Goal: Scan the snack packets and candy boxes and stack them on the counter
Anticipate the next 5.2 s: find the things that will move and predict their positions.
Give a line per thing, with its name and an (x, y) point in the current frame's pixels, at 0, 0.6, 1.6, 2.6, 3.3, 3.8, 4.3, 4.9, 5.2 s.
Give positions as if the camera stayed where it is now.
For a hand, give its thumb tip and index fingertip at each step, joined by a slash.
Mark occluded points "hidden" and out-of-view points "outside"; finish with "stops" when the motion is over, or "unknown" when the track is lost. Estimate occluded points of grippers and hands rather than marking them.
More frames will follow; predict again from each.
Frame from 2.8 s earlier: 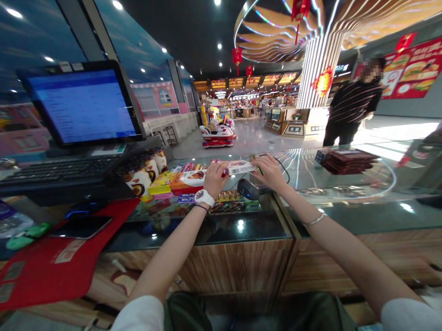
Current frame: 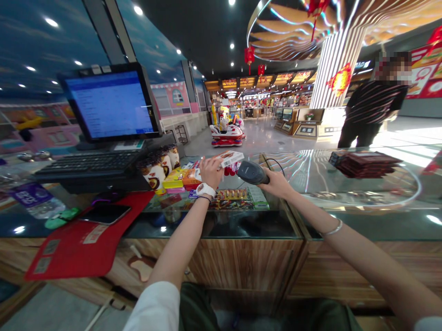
orange and white snack box: (230, 160) (235, 162) (250, 167) (312, 174) (347, 188) (345, 186) (341, 184) (338, 187) (338, 187)
black handheld barcode scanner: (254, 173) (249, 186) stops
left hand: (222, 165)/(224, 163) (225, 167)/(230, 162) (244, 173)/(248, 168) (298, 185)/(299, 182) (333, 199)/(337, 194) (332, 197)/(332, 193) (329, 201)/(329, 193) (323, 199)/(325, 188) (320, 195)/(321, 180)
right hand: (257, 184)/(255, 171) (257, 194)/(250, 184) (261, 172)/(255, 171) (337, 184)/(329, 177) (376, 201)/(363, 189) (365, 200)/(355, 190) (349, 201)/(348, 187) (344, 202)/(345, 184) (348, 199)/(345, 179)

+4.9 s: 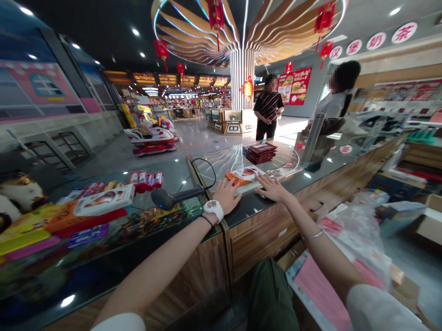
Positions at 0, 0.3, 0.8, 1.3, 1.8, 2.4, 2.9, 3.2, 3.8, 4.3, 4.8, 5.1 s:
orange and white snack box: (94, 205) (94, 205) (94, 205) (94, 205) (94, 205) (98, 216) (97, 206) (115, 189) (157, 173) (157, 178) (161, 182) (154, 186)
left hand: (240, 194)/(240, 184) (236, 191)/(236, 178) (192, 200)/(194, 186) (118, 215)/(117, 200) (80, 229)/(70, 214) (87, 234)/(83, 218) (76, 227)/(77, 213) (96, 210)/(97, 197) (143, 192)/(145, 182) (140, 194)/(144, 184) (144, 194)/(146, 182) (162, 197)/(165, 189)
right hand: (254, 190)/(254, 176) (256, 187)/(251, 173) (217, 194)/(210, 179) (150, 217)/(138, 199) (124, 220)/(115, 199) (133, 224)/(127, 206) (138, 209)/(125, 196) (152, 190)/(144, 184) (184, 179)/(178, 177) (187, 187)/(173, 177) (186, 185)/(173, 183) (177, 192)/(166, 186)

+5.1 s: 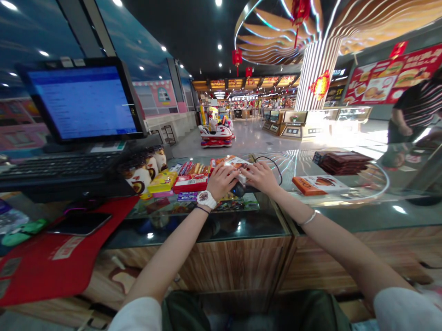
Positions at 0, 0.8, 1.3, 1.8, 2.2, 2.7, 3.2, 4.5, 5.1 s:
orange and white snack box: (232, 168) (236, 168) (235, 169) (231, 166) (227, 165) (220, 163) stops
black handheld barcode scanner: (240, 188) (240, 188) (240, 188) (240, 188) (240, 188) (240, 187) (239, 181) (238, 179) (228, 192)
left hand: (236, 179)/(239, 172) (225, 172)/(227, 169) (231, 175)/(231, 171) (226, 170)/(224, 166) (221, 168)/(220, 164) (215, 166)/(215, 162) (211, 167)/(212, 163) (212, 170)/(213, 167) (213, 169)/(215, 166)
right hand: (246, 178)/(239, 171) (251, 173)/(245, 166) (251, 172)/(245, 168) (248, 174)/(245, 158) (249, 196)/(241, 172) (247, 196)/(239, 181) (250, 190)/(242, 178) (245, 190)/(242, 178) (235, 201)/(230, 190)

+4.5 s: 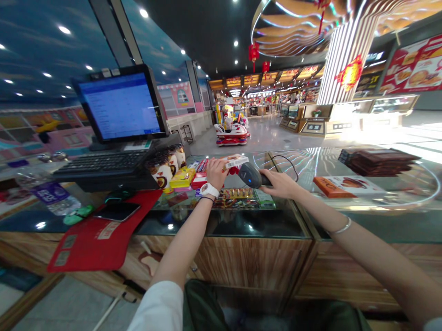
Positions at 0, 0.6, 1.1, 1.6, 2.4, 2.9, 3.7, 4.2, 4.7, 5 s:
orange and white snack box: (234, 162) (235, 161) (239, 162) (247, 160) (253, 165) (305, 165) (359, 170) (353, 171) (350, 171) (349, 172)
black handheld barcode scanner: (254, 176) (243, 189) (243, 183) stops
left hand: (227, 167)/(229, 164) (228, 166)/(230, 163) (233, 167)/(236, 165) (245, 173)/(249, 170) (238, 169)/(242, 163) (280, 172)/(285, 168) (341, 184)/(348, 182) (336, 186)/(344, 181) (322, 189)/(324, 176) (325, 186)/(326, 176)
right hand: (261, 187)/(257, 175) (250, 198)/(245, 186) (255, 176)/(252, 170) (259, 172)/(252, 171) (279, 166)/(274, 161) (323, 174)/(323, 164) (383, 180)/(380, 173) (375, 183)/(374, 177) (375, 184)/(372, 174) (378, 185)/(376, 174)

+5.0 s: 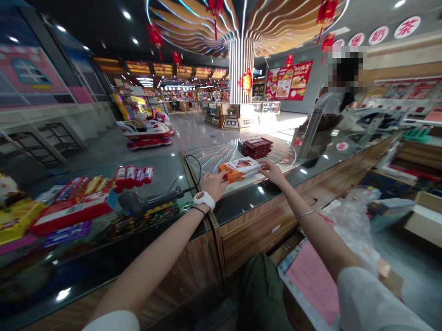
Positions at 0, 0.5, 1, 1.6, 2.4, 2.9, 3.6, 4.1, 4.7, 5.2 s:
red candy box: (76, 205) (76, 205) (76, 205) (76, 205) (76, 205) (76, 205) (76, 205) (82, 217) (120, 186) (150, 170)
left hand: (228, 182)/(227, 173) (222, 179)/(223, 172) (221, 178)/(222, 171) (224, 180)/(223, 171) (174, 195)/(171, 181) (87, 215)/(84, 199) (72, 235)/(82, 218) (53, 234)/(76, 216) (97, 205)/(116, 189) (132, 185)/(142, 171)
right hand: (259, 171)/(257, 163) (258, 174)/(253, 163) (258, 174)/(253, 164) (257, 174)/(253, 163) (196, 189)/(191, 170) (118, 218)/(110, 197) (109, 225)/(98, 211) (105, 218)/(99, 218) (144, 192)/(137, 176) (167, 179)/(160, 159)

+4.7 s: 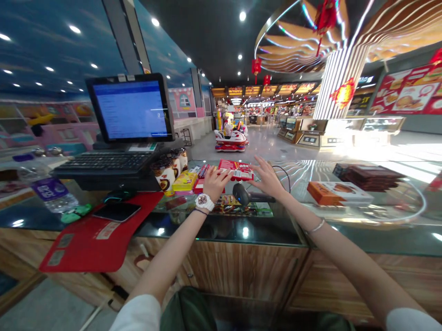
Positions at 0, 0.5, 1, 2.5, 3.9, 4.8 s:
black handheld barcode scanner: (244, 195) (244, 195) (244, 195) (245, 193) (258, 177) (245, 192)
red candy box: (235, 171) (254, 165) (252, 169) (240, 167) (231, 167) (234, 166)
left hand: (225, 179)/(234, 172) (243, 173)/(251, 165) (243, 178)/(248, 164) (235, 178)/(236, 166) (229, 177)/(229, 165) (230, 175)/(231, 165)
right hand: (249, 180)/(248, 168) (265, 176)/(264, 159) (266, 178)/(260, 163) (255, 201)/(247, 189) (263, 185)/(263, 180) (250, 202)/(246, 190)

